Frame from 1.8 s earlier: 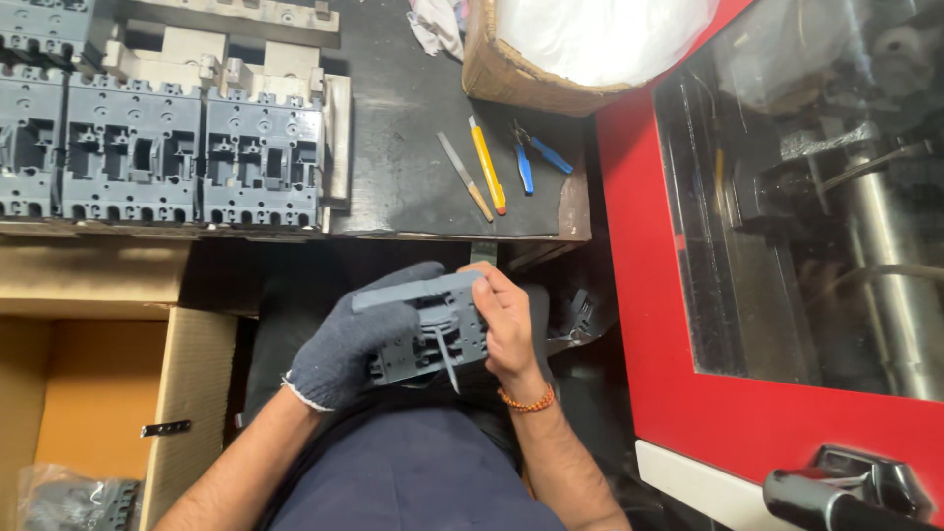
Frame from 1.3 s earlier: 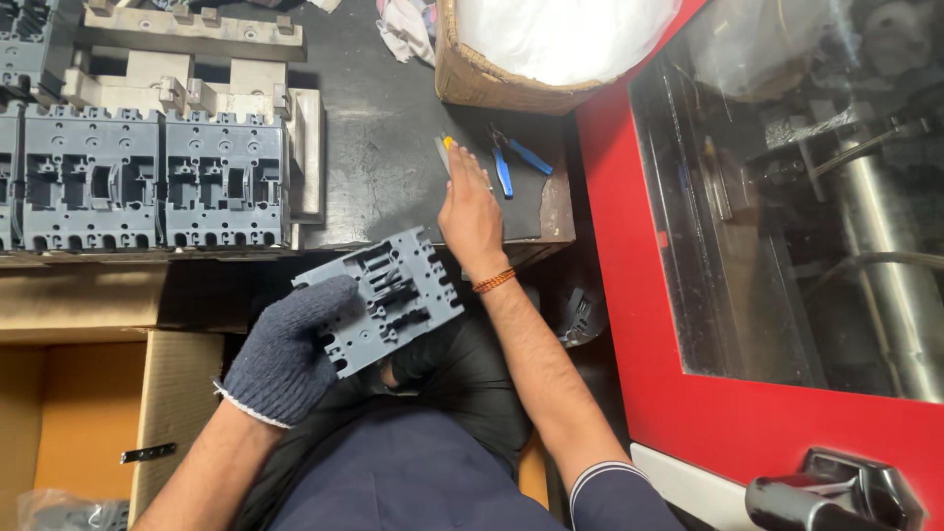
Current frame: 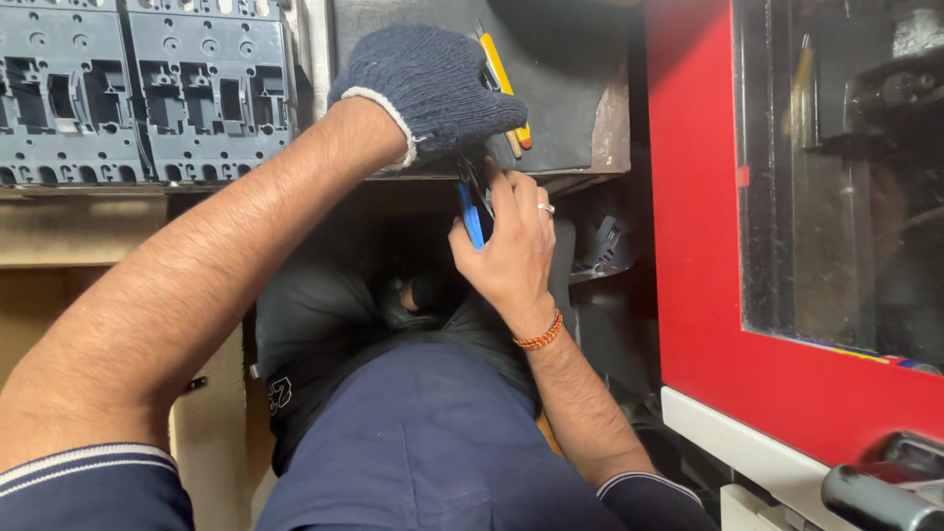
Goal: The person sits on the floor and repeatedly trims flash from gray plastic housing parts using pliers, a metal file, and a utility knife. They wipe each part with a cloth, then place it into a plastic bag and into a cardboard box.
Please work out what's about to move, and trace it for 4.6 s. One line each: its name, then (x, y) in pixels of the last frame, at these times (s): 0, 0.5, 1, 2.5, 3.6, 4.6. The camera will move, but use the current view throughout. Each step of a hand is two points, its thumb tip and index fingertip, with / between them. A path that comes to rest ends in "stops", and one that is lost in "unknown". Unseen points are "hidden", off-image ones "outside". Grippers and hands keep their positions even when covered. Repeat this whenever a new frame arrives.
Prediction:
gray plastic housing: (484, 81) (467, 88) (451, 99) (481, 90) (478, 89) (398, 288)
blue-handled pliers: (474, 207) (477, 196) (499, 274) (471, 227) (593, 253) (559, 67)
metal file with wooden handle: (512, 140) (512, 140) (512, 140) (512, 140) (512, 140) (482, 69)
left hand: (514, 120)/(463, 108) (485, 107)/(452, 99) (443, 119)/(415, 111) (508, 126)/(468, 97) (511, 122)/(483, 102) (393, 275)/(394, 242)
right hand: (463, 223)/(492, 157) (463, 217)/(487, 153) (472, 289)/(495, 253) (442, 242)/(479, 187) (613, 233)/(598, 235) (505, 77)/(508, 76)

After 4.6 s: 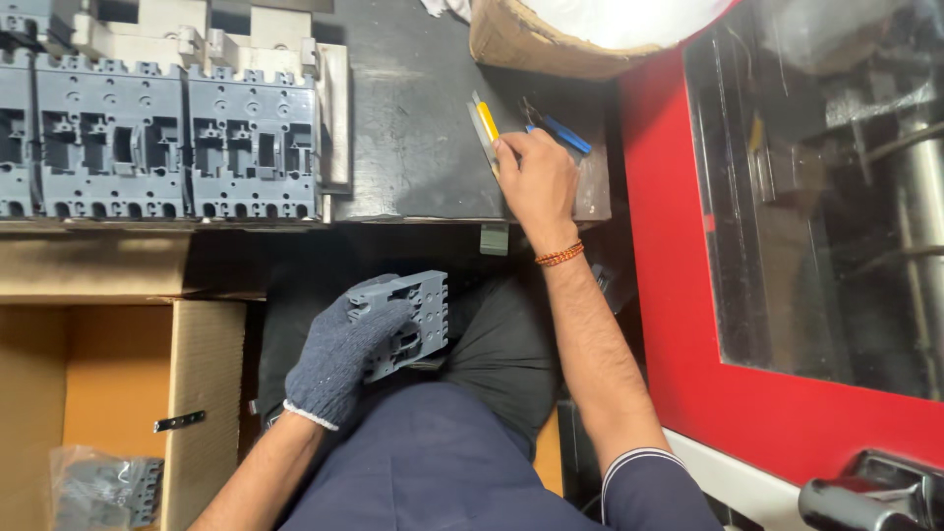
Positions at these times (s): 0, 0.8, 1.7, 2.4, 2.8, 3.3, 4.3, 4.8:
gray plastic housing: (404, 323) (464, 187) (496, 147) (495, 149) (487, 141) (484, 138) (483, 158) (482, 145)
metal file with wooden handle: (482, 136) (481, 254) (464, 202) (453, 222) (442, 238) (460, 274) (471, 265) (471, 237)
left hand: (401, 310)/(400, 282) (488, 217)/(445, 203) (518, 176)/(471, 175) (506, 170)/(471, 165) (504, 175)/(470, 166) (495, 149)/(495, 115) (462, 173)/(450, 175) (474, 171)/(451, 173)
right hand: (497, 144)/(500, 143) (487, 263)/(477, 286) (455, 212)/(454, 246) (459, 240)/(458, 271) (454, 263)/(454, 293) (470, 292)/(473, 320) (479, 288)/(477, 313) (474, 255)/(475, 286)

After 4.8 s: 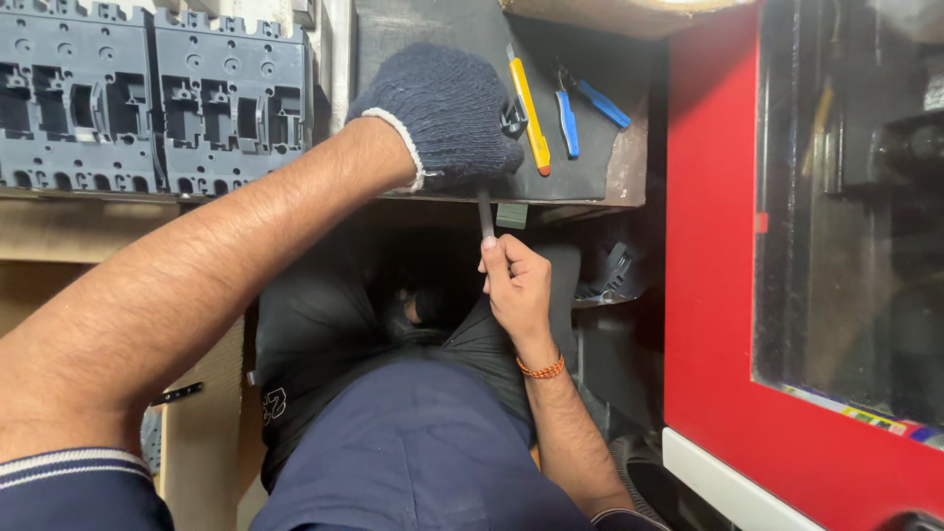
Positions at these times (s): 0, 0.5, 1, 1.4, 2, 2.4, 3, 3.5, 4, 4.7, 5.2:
gray plastic housing: (510, 118) (512, 130) (515, 120) (510, 116) (393, 324) (367, 319) (344, 301) (337, 305) (361, 326) (269, 320) (264, 319)
metal file with wooden handle: (487, 224) (488, 204) (483, 201) (475, 251) (464, 119) (456, 143) stops
yellow utility knife: (528, 112) (528, 112) (528, 112) (528, 112) (528, 112) (507, 87) (406, 326) (415, 350) (450, 336) (361, 371) (377, 339)
left hand: (498, 150)/(471, 148) (498, 162)/(474, 152) (497, 156)/(476, 142) (511, 161)/(470, 145) (386, 313)/(388, 288) (348, 310)/(361, 282) (319, 301)/(321, 269) (319, 303)/(321, 266) (310, 301)/(341, 282) (257, 361)/(300, 279) (255, 350)/(303, 280)
right hand: (487, 240)/(485, 273) (481, 198)/(475, 227) (479, 205)/(474, 235) (489, 272)/(487, 301) (479, 137)/(494, 133) (522, 83)/(530, 90) (422, 320)/(420, 316) (430, 340)/(432, 339) (440, 320)/(429, 294) (351, 352)/(359, 311) (394, 315)/(381, 298)

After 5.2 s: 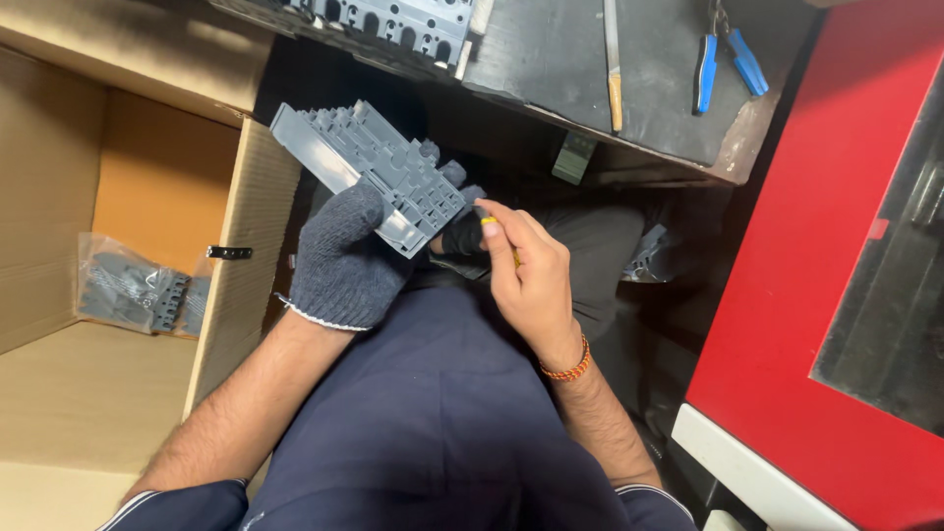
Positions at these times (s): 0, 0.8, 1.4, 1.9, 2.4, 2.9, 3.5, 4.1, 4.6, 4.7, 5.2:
gray plastic housing: (376, 174) (380, 173) (382, 170) (382, 174) (412, 249) (424, 274) (420, 266) (406, 197) (414, 213) (415, 214) (419, 225)
yellow utility knife: (499, 236) (497, 243) (504, 262) (486, 269) (497, 247) (446, 259) (445, 253) (477, 265) (448, 258) (450, 256) (458, 273)
left hand: (370, 201)/(416, 151) (366, 192)/(420, 147) (358, 190)/(411, 130) (356, 194)/(416, 138) (380, 185)/(442, 183) (416, 210)/(443, 225) (418, 206)/(452, 215) (403, 302)/(430, 151) (429, 315)/(430, 197) (432, 312)/(429, 204) (426, 316)/(426, 204)
right hand: (489, 223)/(480, 202) (480, 228)/(493, 222) (493, 223)/(478, 223) (470, 233)/(470, 238) (513, 252)/(496, 225) (471, 257)/(461, 244) (467, 254)/(461, 242) (484, 282)/(481, 260) (461, 275)/(466, 260) (461, 273)/(469, 261) (465, 288)/(469, 274)

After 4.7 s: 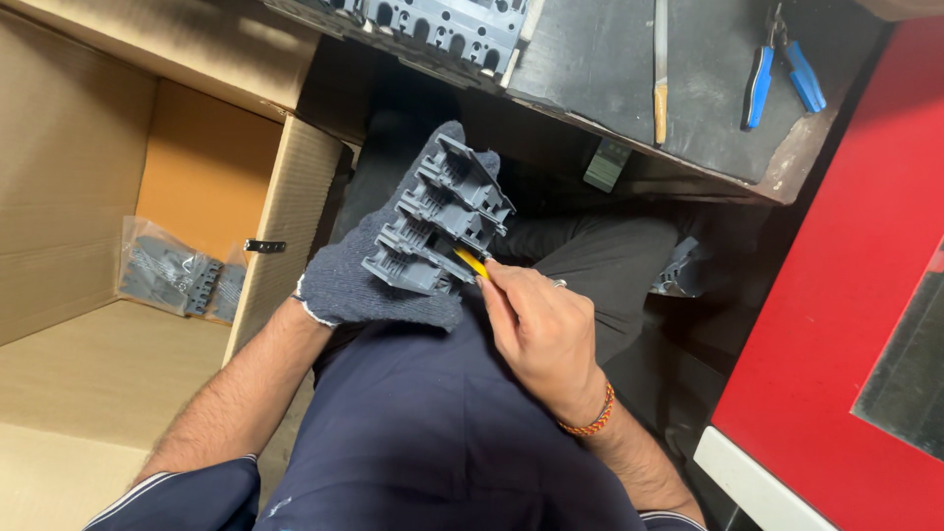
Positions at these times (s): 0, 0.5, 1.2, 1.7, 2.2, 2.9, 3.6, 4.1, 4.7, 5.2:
gray plastic housing: (440, 218) (442, 230) (442, 194) (472, 211) (578, 237) outside outside outside outside outside
yellow utility knife: (472, 263) (478, 280) (596, 235) (729, 77) (730, 103) stops
left hand: (451, 317)/(454, 209) (446, 321)/(451, 209) (475, 301)/(455, 134) (482, 215)/(488, 159) (556, 239)/(518, 161) outside outside outside outside outside
right hand: (483, 279)/(491, 268) (486, 295)/(491, 281) (599, 238)/(596, 222) (699, 135)/(736, 110) (623, 240)/(627, 212) (647, 233)/(637, 229) (625, 222)/(627, 230) (627, 220)/(627, 232) (629, 215)/(631, 228) (935, 54)/(940, 47)

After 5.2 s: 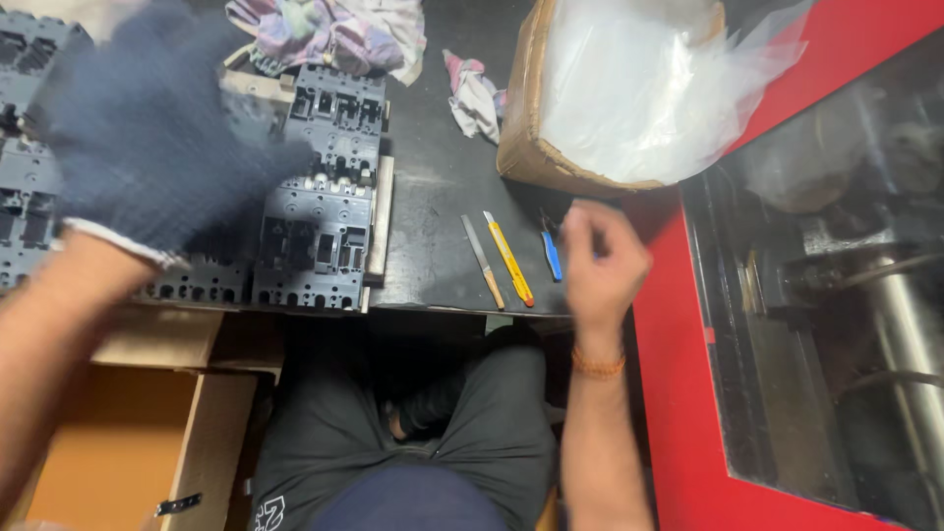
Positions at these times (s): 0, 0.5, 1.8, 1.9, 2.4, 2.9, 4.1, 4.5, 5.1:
gray plastic housing: (236, 162) (220, 291) (220, 291) (220, 291) (220, 291) (220, 291) (220, 291) (245, 276) (429, 378)
clear plastic bag: hidden (643, 64) (422, 439) (428, 442) (399, 407) (399, 382) (397, 431) (407, 430) (382, 390)
left hand: (294, 183)/(249, 84) (316, 302)/(158, 220) (412, 444)/(392, 386) (407, 445)/(397, 427) (415, 433)/(404, 431) (399, 417)/(384, 413) (385, 425)/(375, 428) (387, 419)/(389, 403) (368, 360)/(365, 349)
right hand: (579, 221)/(580, 216) (631, 77)/(639, 74) (414, 404)/(435, 406) (403, 409)/(434, 410) (433, 369)/(440, 361) (422, 400)/(428, 392) (259, 240)/(265, 185) (244, 263)/(247, 207) (448, 395)/(458, 372)

